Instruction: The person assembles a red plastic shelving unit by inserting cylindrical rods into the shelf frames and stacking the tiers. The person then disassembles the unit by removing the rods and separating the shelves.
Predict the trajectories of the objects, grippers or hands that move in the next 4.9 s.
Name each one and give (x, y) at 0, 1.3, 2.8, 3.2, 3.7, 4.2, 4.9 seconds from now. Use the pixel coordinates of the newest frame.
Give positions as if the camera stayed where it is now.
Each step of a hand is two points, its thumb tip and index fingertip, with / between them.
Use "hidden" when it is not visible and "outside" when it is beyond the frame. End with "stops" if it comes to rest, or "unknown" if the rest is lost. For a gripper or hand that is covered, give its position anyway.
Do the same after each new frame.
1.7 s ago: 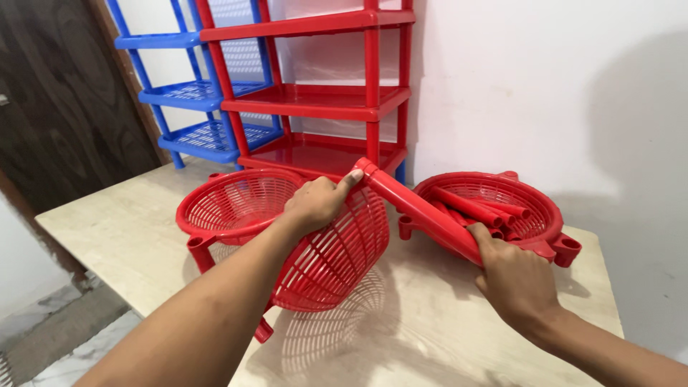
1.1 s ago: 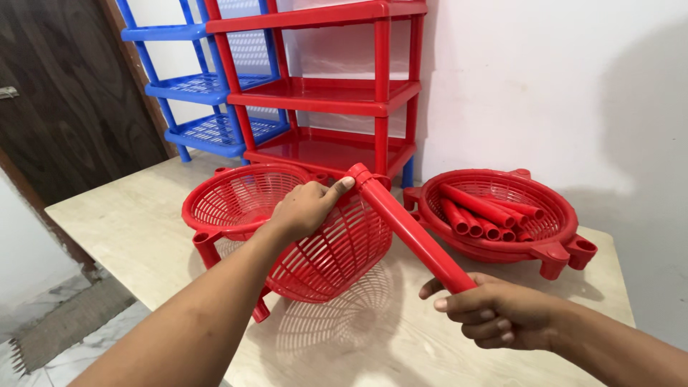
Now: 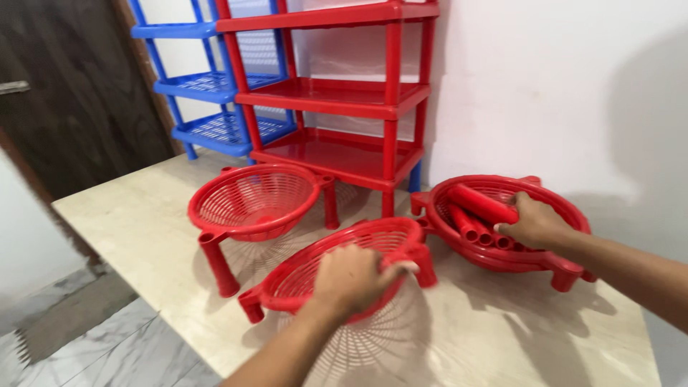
red round plastic basket: (339, 269) (334, 300) (480, 293) (492, 282) (479, 258) stops
long red plastic rod: (484, 206) (475, 212) (460, 234) (473, 233) (475, 217) stops
stack of red baskets holding rods: (505, 224) (489, 224) (484, 242) (498, 233) (254, 200) stops
red round plastic basket: (256, 201) (256, 201) (256, 201) (256, 201) (256, 201) (256, 201) (234, 203)
short red flared plastic leg: (220, 269) (220, 269) (220, 269) (220, 269) (220, 269) (220, 269) (174, 280)
short red flared plastic leg: (330, 206) (330, 206) (330, 206) (330, 206) (330, 206) (330, 206) (314, 221)
left hand: (416, 271)/(370, 282) (284, 330)/(263, 318) (377, 256)/(410, 273) (388, 255)/(419, 273) (393, 271)/(409, 290) (328, 257)/(323, 254) (266, 232)/(255, 232)
right hand: (496, 225)/(514, 205) (525, 231)/(503, 250) (541, 243)/(519, 268) (563, 272)/(558, 276) (542, 277)/(519, 295) (548, 266)/(540, 271) (291, 271)/(305, 272)

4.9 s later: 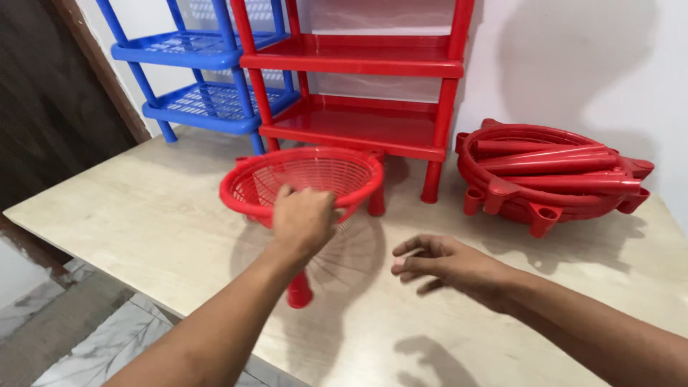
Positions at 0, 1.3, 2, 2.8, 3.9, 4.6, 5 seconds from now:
red round plastic basket: (303, 185) (339, 238) (348, 239) (341, 199) (354, 192) (345, 222) (356, 220)
short red flared plastic leg: (298, 286) (415, 176) (425, 161) (528, 207) hidden hidden hidden
short red flared plastic leg: (376, 198) (422, 258) (422, 252) (433, 171) (480, 132) (433, 120) (451, 135)
short red flared plastic leg: hidden hidden hidden (320, 313) (358, 310) (428, 260) (433, 259)
left hand: (337, 215)/(324, 217) (371, 105)/(375, 141) (382, 91)/(385, 127) (340, 80)/(355, 115) (269, 152)/(323, 151) (363, 92)/(339, 122) (380, 96)/(363, 137)
right hand: (398, 256)/(399, 255) (403, 212)/(431, 200) (425, 125)/(427, 178) (523, 204)/(527, 212) (511, 121)/(483, 146) (454, 110)/(440, 123) (457, 125)/(425, 147)

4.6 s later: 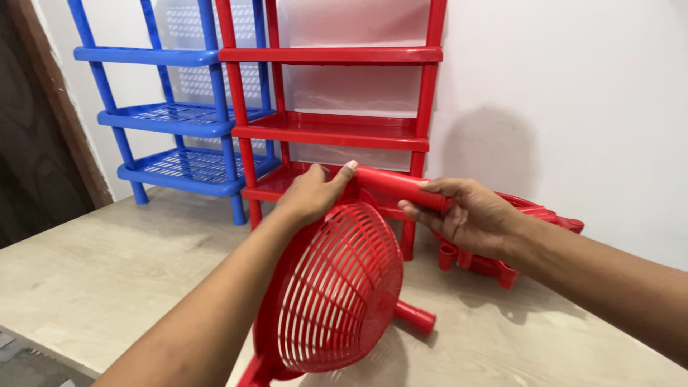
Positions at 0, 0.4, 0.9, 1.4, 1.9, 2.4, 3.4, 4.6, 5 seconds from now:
red round plastic basket: (331, 282) (342, 279) (344, 281) (341, 280) (340, 279) (339, 280) (336, 271) (335, 282) (359, 237)
short red flared plastic leg: (403, 188) (418, 201) (416, 202) (415, 208) (414, 207) (423, 210) (490, 218) hidden hidden
short red flared plastic leg: (412, 315) (417, 313) (420, 318) (417, 318) (415, 319) (417, 316) (420, 310) (449, 269) (485, 195)
left hand: (348, 164)/(323, 188) (363, 168)/(344, 202) (363, 167)/(346, 202) (360, 169)/(343, 211) (362, 169)/(346, 206) (364, 167)/(347, 208) (350, 165)/(333, 209) (250, 208)/(300, 230) (252, 192)/(290, 237)
right hand: (426, 180)/(413, 191) (432, 192)/(405, 210) (426, 199)/(416, 211) (421, 191)/(386, 219) (409, 200)/(406, 220) (407, 179)/(418, 225) (481, 228)/(500, 199) (440, 272)/(448, 277) (476, 209)/(485, 211)

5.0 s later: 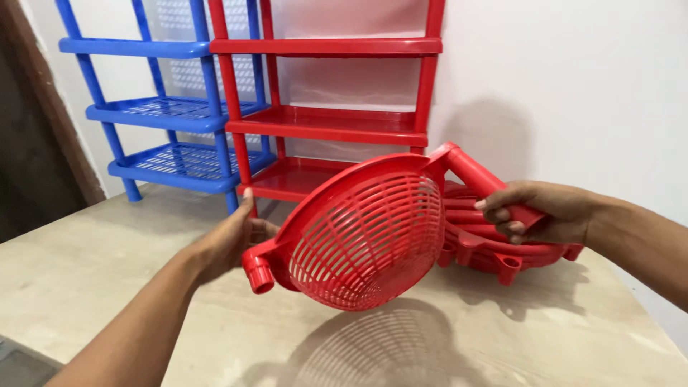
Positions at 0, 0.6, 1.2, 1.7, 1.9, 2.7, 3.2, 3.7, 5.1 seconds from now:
stack of red baskets holding rods: (505, 234) (505, 234) (505, 234) (505, 234) (505, 234) (505, 234) (505, 234) (518, 230) (555, 201)
red round plastic basket: (363, 234) (355, 268) (366, 274) (365, 287) (368, 283) (368, 266) (367, 309) (371, 313) (526, 282)
short red flared plastic leg: (495, 190) (446, 234) (457, 242) (455, 254) (443, 242) (482, 196) (458, 206) (466, 210) (500, 177)
left hand: (251, 187)/(291, 234) (351, 202)/(335, 242) (378, 224)/(350, 253) (346, 215)/(332, 262) (334, 215)/(319, 266) (312, 220)/(293, 271) (326, 294)/(295, 280) (300, 327)/(253, 318) (510, 297)/(483, 277)
right hand: (486, 205)/(495, 207) (427, 234)/(418, 239) (436, 278)/(469, 250) (442, 208)/(394, 223) (396, 215)/(384, 226) (495, 206)/(482, 185) (537, 225)/(566, 229) (522, 252)/(520, 264) (609, 235)/(606, 233)

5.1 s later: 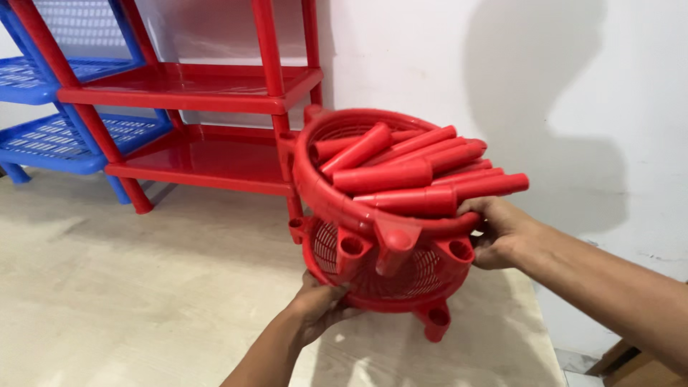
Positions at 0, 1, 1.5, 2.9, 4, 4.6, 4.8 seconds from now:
stack of red baskets holding rods: (389, 181) (408, 214) (408, 207) stops
red round plastic basket: (385, 263) (410, 262) (416, 252) hidden hidden hidden hidden
short red flared plastic leg: (358, 151) (377, 194) (379, 183) stops
red plastic shelving unit: (193, 86) (193, 86) (193, 86) (205, 89) (180, 118) (108, 145) (150, 141)
left hand: (351, 284)/(340, 260) (350, 230)/(383, 248) (356, 223)/(363, 237) (106, 192)/(134, 192) (31, 142)/(99, 150) outside outside
right hand: (457, 214)/(459, 211) (476, 219)/(482, 230) (510, 230)/(506, 241) (271, 54)/(297, 48) outside/(50, 112) outside outside

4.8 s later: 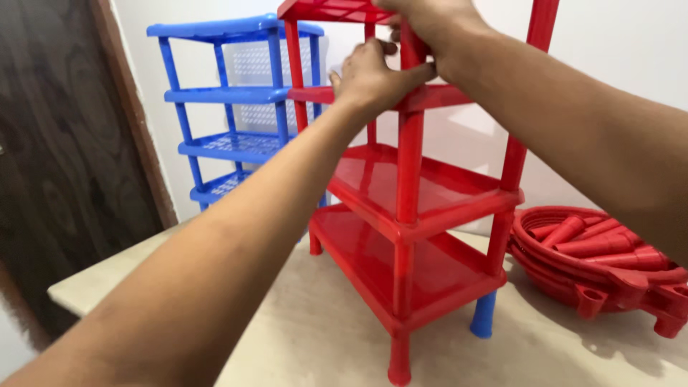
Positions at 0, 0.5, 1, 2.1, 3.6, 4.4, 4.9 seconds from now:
red plastic shelving unit: (414, 181) (394, 180) (392, 177) (403, 176) (389, 169) (397, 168) (391, 166)
left hand: (434, 74)/(390, 49) (442, 96)/(423, 96) (441, 100)/(428, 100) (392, 100)/(370, 128) (418, 65)/(380, 58) (491, 97)/(446, 94) (485, 102)/(437, 108)
right hand: (388, 6)/(396, 15) outside/(409, 10) outside outside/(553, 4) outside (438, 1)/outside outside

